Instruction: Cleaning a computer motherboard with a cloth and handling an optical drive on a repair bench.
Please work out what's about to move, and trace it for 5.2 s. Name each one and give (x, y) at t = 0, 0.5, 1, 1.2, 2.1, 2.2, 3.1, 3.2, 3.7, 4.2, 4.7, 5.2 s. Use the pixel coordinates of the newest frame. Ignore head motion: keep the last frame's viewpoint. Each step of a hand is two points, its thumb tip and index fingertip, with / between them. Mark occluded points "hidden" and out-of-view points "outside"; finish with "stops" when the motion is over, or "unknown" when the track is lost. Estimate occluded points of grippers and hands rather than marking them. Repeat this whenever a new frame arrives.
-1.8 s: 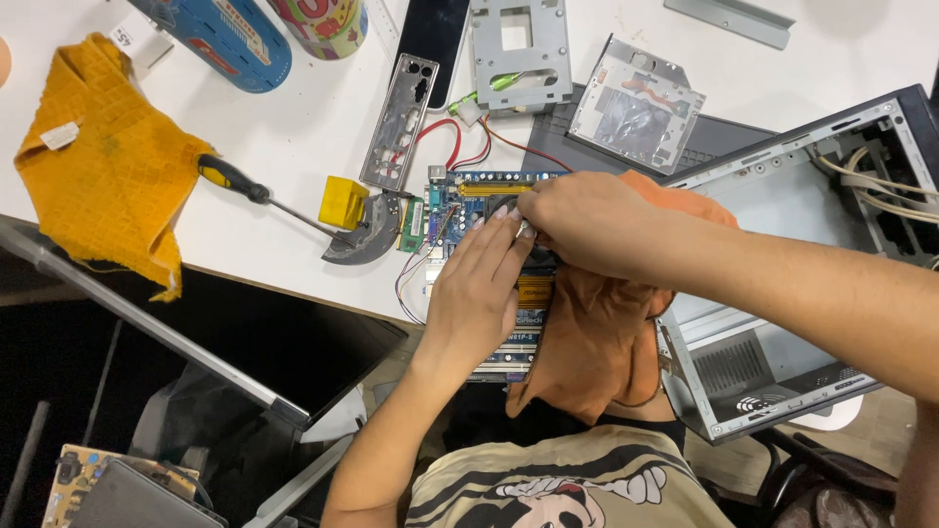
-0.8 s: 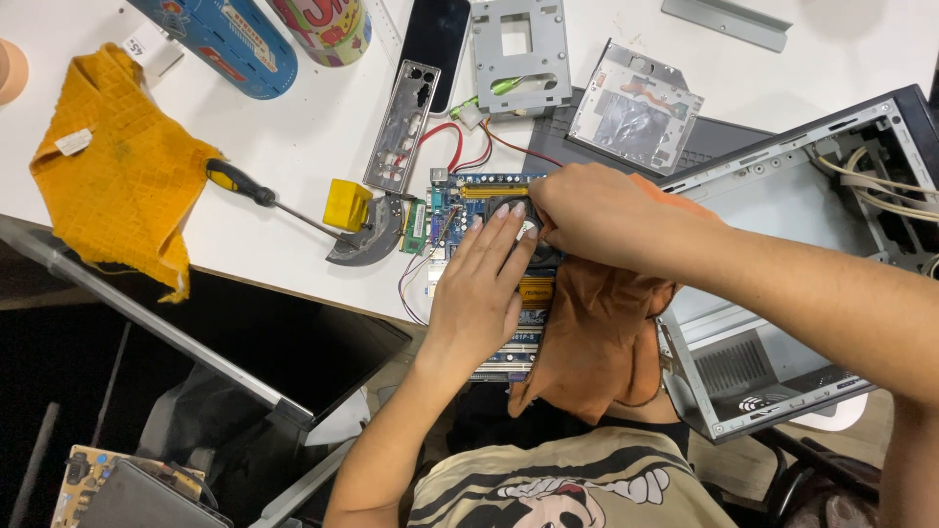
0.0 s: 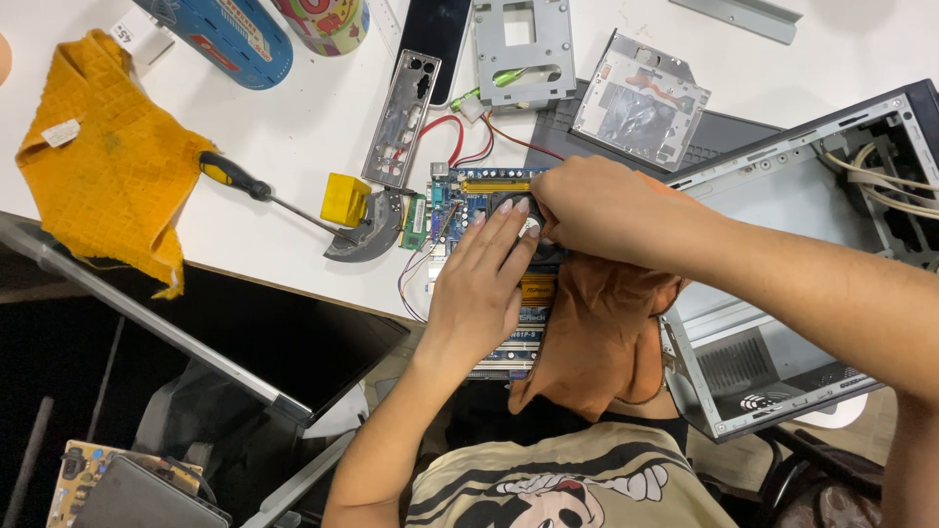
right hand: (554, 228)/(563, 219) (537, 218)/(539, 210) (559, 240)/(566, 210) (558, 233)/(567, 208) (567, 198)/(591, 187) (574, 199)/(595, 190) (551, 228)/(548, 220) (549, 230)/(547, 217) (556, 232)/(561, 229) (560, 237)/(564, 231) (550, 223)/(568, 226) (547, 219)/(550, 219)

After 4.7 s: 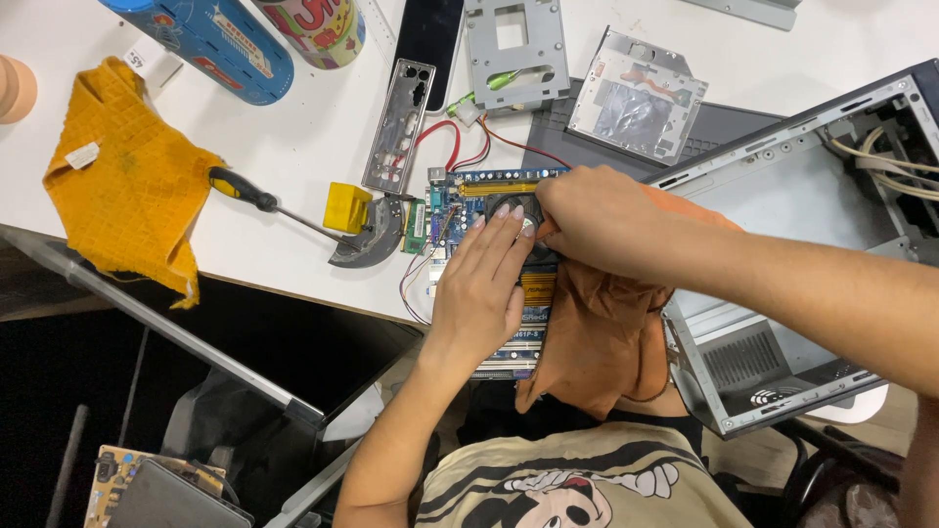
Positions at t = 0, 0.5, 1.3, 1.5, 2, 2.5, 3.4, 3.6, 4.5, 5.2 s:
right hand: (549, 223)/(568, 226) (546, 219)/(550, 219) (547, 221)/(547, 218) (544, 226)/(539, 223) (551, 229)/(546, 221) (565, 194)/(582, 181) (556, 201)/(548, 191) (560, 204)/(563, 175) (550, 228)/(559, 214) (548, 221)/(561, 218)

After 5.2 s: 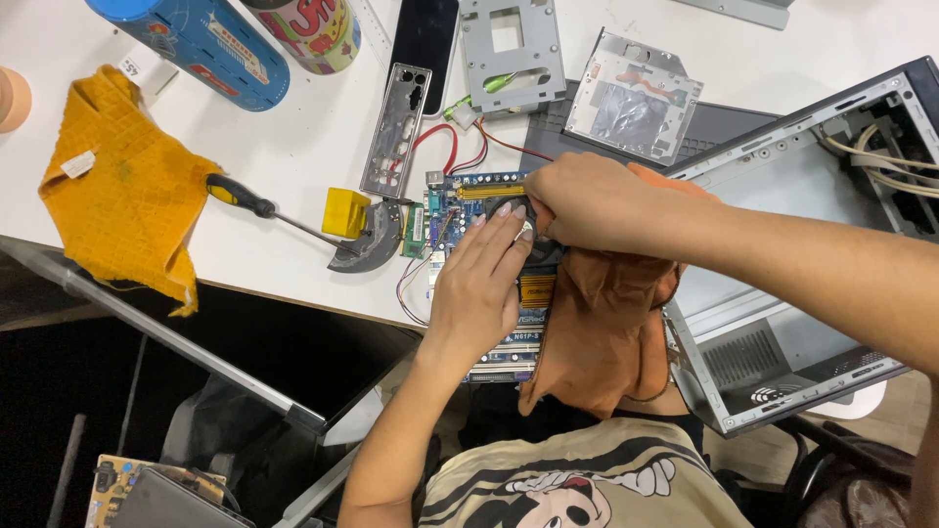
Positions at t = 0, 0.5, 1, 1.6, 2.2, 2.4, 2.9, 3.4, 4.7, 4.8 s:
orange cleaning cloth: (607, 301) (613, 300) (608, 303) (608, 300) (609, 300) (608, 301) (608, 298) (610, 307) (694, 412) (697, 409)
left hand: (503, 269)/(535, 237) (498, 268)/(530, 246) (498, 267)/(532, 240) (499, 266)/(532, 240) (499, 268)/(533, 240) (499, 270)/(533, 235) (500, 265)/(538, 235) (498, 268)/(530, 241) outside/(615, 469) (673, 501)/(633, 462)
right hand: (546, 223)/(558, 219) (542, 216)/(533, 219) (542, 229)/(543, 213) (547, 227)/(545, 204) (557, 220)/(558, 201) (556, 223)/(554, 207) (550, 195)/(544, 178) (536, 215)/(530, 212) (644, 521)/(621, 419) (656, 498)/(618, 451)

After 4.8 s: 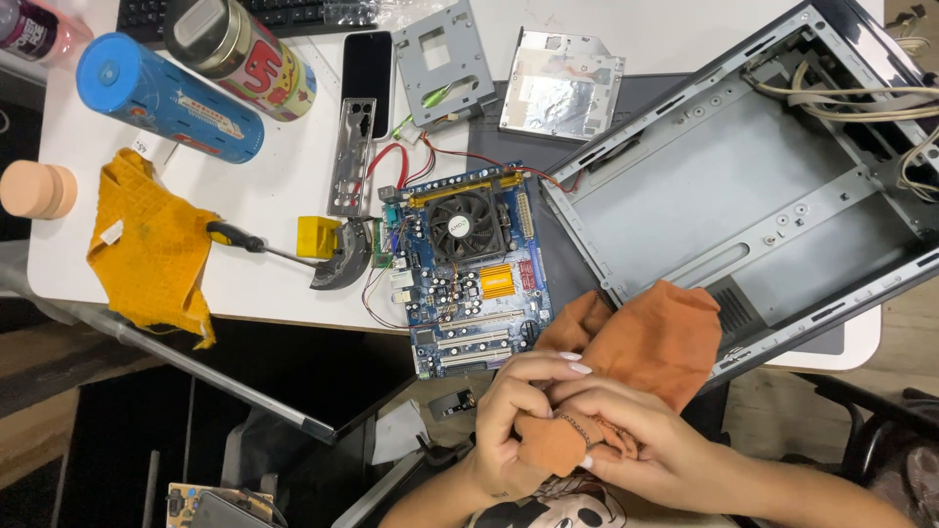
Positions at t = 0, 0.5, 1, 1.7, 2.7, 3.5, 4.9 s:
orange cleaning cloth: (624, 370) (489, 432) (339, 264) (338, 236) (268, 225) (264, 253) (264, 253)
left hand: (562, 450)/(546, 422) (484, 455)/(447, 418) (431, 217)/(449, 189) (372, 250)/(401, 208) (258, 228)/(230, 186) (378, 324)/(409, 349) (512, 27)/(506, 29)
right hand: (580, 457)/(553, 419) (545, 480)/(502, 394) (603, 427)/(575, 444) (615, 418)/(594, 435) (615, 408)/(594, 419) (556, 365)/(533, 371) (620, 402)/(607, 402)

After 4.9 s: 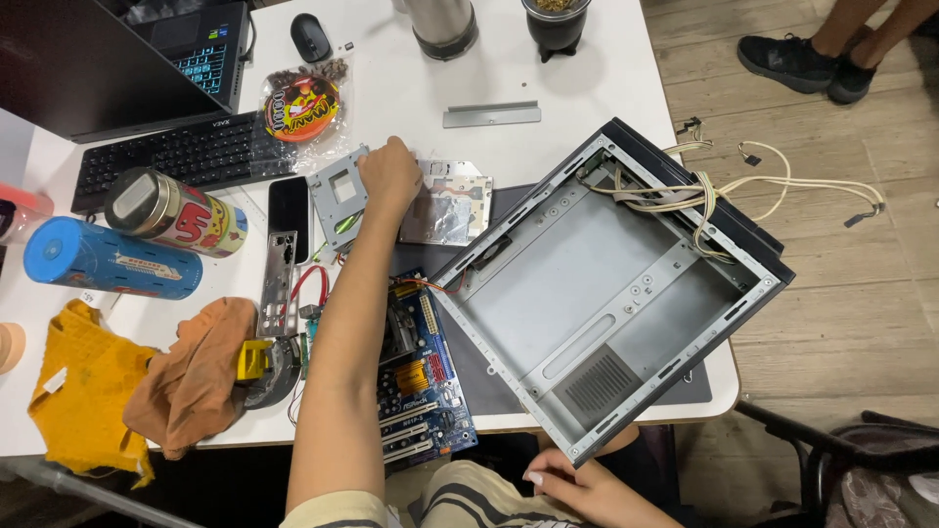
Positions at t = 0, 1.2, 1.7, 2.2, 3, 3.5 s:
slim silver optical drive: (442, 202) (455, 219) (416, 244) (371, 404) (367, 433) outside
left hand: (406, 161)/(402, 162) (460, 205)/(445, 188) (413, 255)/(401, 244) (387, 464)/(389, 467) outside/(232, 486) outside/(164, 520)

